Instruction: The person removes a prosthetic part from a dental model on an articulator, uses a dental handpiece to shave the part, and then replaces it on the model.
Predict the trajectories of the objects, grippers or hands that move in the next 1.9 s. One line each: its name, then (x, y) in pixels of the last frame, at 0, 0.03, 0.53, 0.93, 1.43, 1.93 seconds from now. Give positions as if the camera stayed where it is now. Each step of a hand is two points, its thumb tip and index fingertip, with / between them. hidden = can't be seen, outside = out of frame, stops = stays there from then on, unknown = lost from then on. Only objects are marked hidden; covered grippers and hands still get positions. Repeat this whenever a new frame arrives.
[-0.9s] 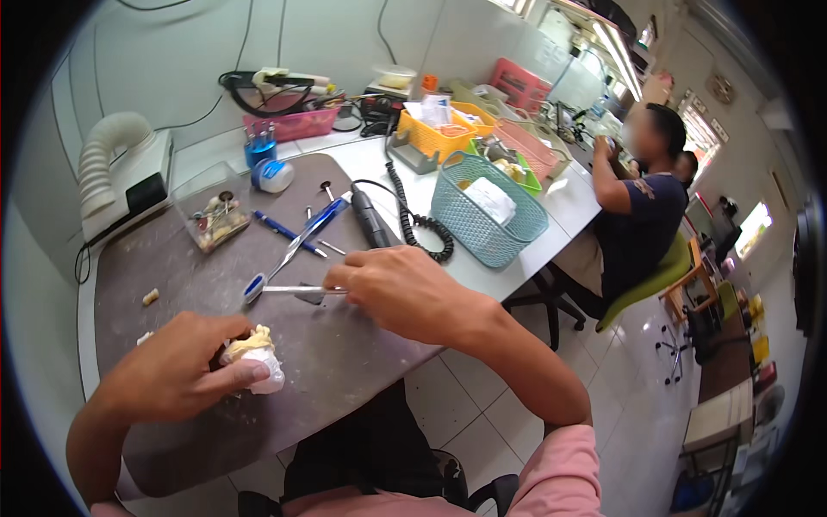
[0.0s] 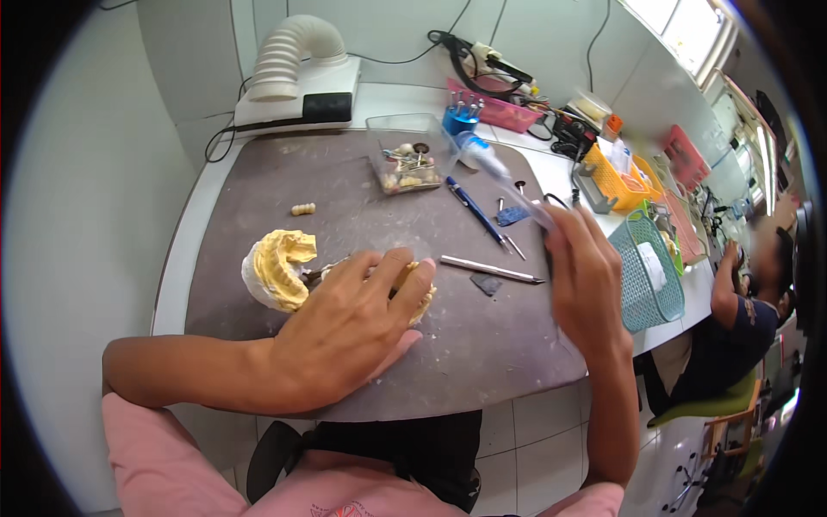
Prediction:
clear and blue toothbrush: (527, 204) (521, 210) (465, 350) (492, 392) (554, 330) (489, 236)
left hand: (402, 334)/(424, 268) (404, 333)/(424, 268) (399, 337)/(434, 234) (404, 333)/(446, 234) (406, 334)/(451, 252) (280, 170)/(310, 131)
right hand: (543, 235)/(533, 214) (552, 248)/(540, 223) (482, 387)/(459, 343) (486, 426)/(491, 379) (558, 351)/(557, 314) (463, 300)/(485, 219)

